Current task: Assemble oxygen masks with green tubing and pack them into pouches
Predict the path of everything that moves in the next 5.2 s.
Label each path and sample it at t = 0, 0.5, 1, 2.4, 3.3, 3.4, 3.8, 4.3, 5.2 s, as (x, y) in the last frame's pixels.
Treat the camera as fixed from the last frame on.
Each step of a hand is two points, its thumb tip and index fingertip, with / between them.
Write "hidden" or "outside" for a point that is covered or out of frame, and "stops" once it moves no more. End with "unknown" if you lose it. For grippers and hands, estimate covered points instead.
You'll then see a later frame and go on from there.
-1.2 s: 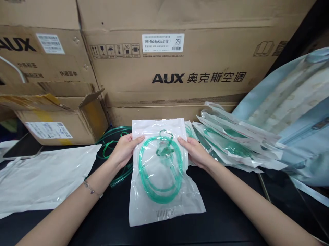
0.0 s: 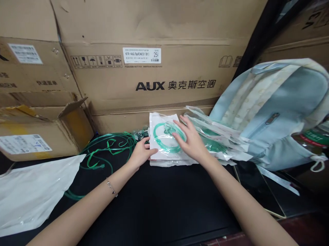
clear green oxygen mask: (141, 135) (141, 135) (141, 135) (141, 135) (141, 135) (141, 135) (141, 130) (136, 122) (146, 160)
left hand: (161, 149)/(155, 138) (162, 150)/(155, 140) (137, 196)/(144, 170) (138, 196)/(145, 172) (138, 197)/(144, 173) (139, 195)/(144, 173) (147, 129)/(146, 125) (131, 118)/(130, 119) (135, 143)/(137, 147)
right hand: (172, 133)/(172, 121) (170, 147)/(169, 136) (150, 203)/(140, 178) (150, 200)/(143, 175) unknown

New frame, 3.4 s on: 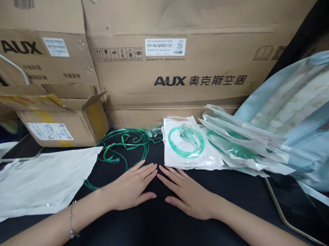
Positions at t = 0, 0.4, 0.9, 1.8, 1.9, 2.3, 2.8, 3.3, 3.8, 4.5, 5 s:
clear green oxygen mask: (154, 133) (156, 128) (151, 119) (160, 159) (158, 163) (160, 162) (163, 162) (168, 160) (169, 162) (167, 164) (165, 166)
silver metal nose clip: hidden hidden hidden hidden hidden (161, 139) (154, 139) (148, 153) (152, 154) (154, 155) (156, 159)
left hand: (155, 196)/(160, 173) (164, 127)/(162, 122) (148, 114)/(147, 115) (153, 141)/(153, 144) (154, 137)/(156, 138) (163, 139)/(163, 138) (152, 135)/(150, 141) (151, 151)/(155, 149) (153, 155)/(153, 154) (153, 157)/(155, 156) (154, 159)/(157, 156)
right hand: (166, 200)/(158, 176) (173, 192)/(160, 189) (174, 188)/(161, 181) (161, 161)/(157, 156) (160, 166)/(157, 158) (161, 166)/(159, 156) (165, 165)/(164, 156) (165, 164)/(164, 149) (161, 172)/(171, 160) (162, 170)/(158, 158) (161, 174)/(156, 160)

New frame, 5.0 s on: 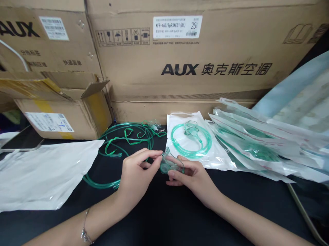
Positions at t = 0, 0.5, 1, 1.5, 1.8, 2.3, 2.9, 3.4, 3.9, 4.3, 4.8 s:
clear green oxygen mask: (171, 164) (172, 162) (171, 164) (175, 162) (175, 167) (168, 160) (169, 164) (167, 166) (169, 166) (171, 170) (173, 173)
silver metal nose clip: (162, 156) (165, 156) (163, 160) (165, 163) (167, 172) (169, 165) (170, 162) (170, 164) (171, 165) (175, 166) (174, 170)
left hand: (161, 157)/(164, 152) (163, 159)/(167, 154) (165, 156)/(166, 161) (165, 159)/(169, 164) (169, 165)/(170, 148) (171, 164)/(161, 157) (170, 165)/(165, 154) (167, 160)/(163, 155) (169, 162)/(173, 159) (171, 167)/(171, 169) (175, 172)/(171, 173)
right hand: (169, 174)/(163, 157) (170, 171)/(165, 157) (169, 173)/(163, 157) (172, 169)/(166, 162) (178, 178)/(166, 168) (172, 174)/(179, 167) (178, 164)/(182, 172) (178, 166)/(180, 175) (177, 162)/(180, 169) (180, 168)/(176, 150) (173, 178)/(178, 171)

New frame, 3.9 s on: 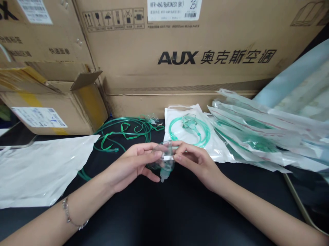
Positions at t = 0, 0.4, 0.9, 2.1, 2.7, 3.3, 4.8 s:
clear green oxygen mask: (166, 159) (167, 163) (170, 166) (169, 161) (169, 158) (174, 166) (172, 166)
silver metal nose clip: (168, 158) (172, 160) (171, 163) (171, 161) (167, 156) (171, 165) (167, 165)
left hand: (165, 155)/(170, 152) (168, 160)/(167, 163) (172, 166)/(168, 166) (170, 162)/(164, 150) (169, 162)/(164, 153) (160, 164)/(169, 164) (158, 166)/(161, 165)
right hand: (174, 155)/(177, 162) (177, 161)/(173, 143) (170, 171)/(175, 164) (174, 158)/(175, 167) (175, 157)/(172, 165) (182, 156)/(177, 166) (180, 157)/(179, 165)

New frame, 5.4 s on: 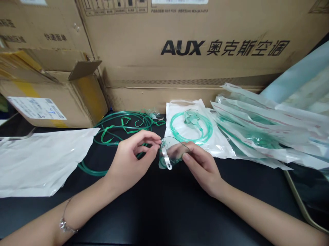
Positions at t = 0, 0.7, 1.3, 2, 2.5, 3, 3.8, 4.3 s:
clear green oxygen mask: (172, 152) (172, 152) (175, 158) (169, 146) (171, 145) (173, 153) (168, 158) (171, 156)
silver metal nose clip: (167, 157) (163, 159) (170, 166) (170, 148) (175, 146) (174, 149) (172, 154) (174, 149)
left hand: (159, 146)/(162, 143) (167, 156)/(163, 160) (169, 154)/(168, 142) (163, 144)/(159, 145) (167, 150)/(168, 141) (170, 152)/(172, 148) (171, 156)/(170, 157) (167, 148)/(167, 152)
right hand: (183, 154)/(176, 160) (180, 157)/(171, 159) (188, 151)/(184, 163) (177, 147)/(181, 158) (185, 145)/(186, 157) (180, 146)/(185, 156) (177, 152)/(183, 161) (181, 145)/(188, 156)

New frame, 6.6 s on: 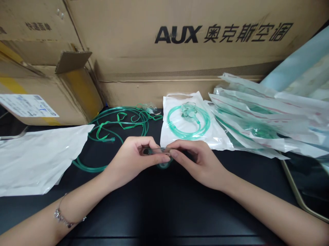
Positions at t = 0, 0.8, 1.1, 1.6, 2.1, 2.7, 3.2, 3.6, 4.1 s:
clear green oxygen mask: (162, 156) (167, 158) (171, 162) (170, 155) (171, 159) (171, 166) (170, 166) (170, 153) (170, 153)
silver metal nose clip: (165, 151) (167, 152) (169, 154) (171, 149) (169, 157) (170, 163) (169, 161) (170, 143) (169, 144)
left hand: (170, 157)/(161, 158) (165, 148)/(167, 155) (166, 150)/(164, 159) (166, 156)/(164, 154) (168, 163)/(171, 158) (169, 167)/(170, 166) (168, 164)/(170, 165) (164, 150)/(170, 139) (174, 159)/(168, 134)
right hand: (168, 152)/(164, 158) (171, 149)/(169, 157) (173, 150)/(173, 158) (175, 142)/(172, 151) (174, 153)/(171, 157) (173, 157)/(171, 160) (172, 156)/(169, 161) (176, 140)/(169, 143) (173, 142)/(172, 138)

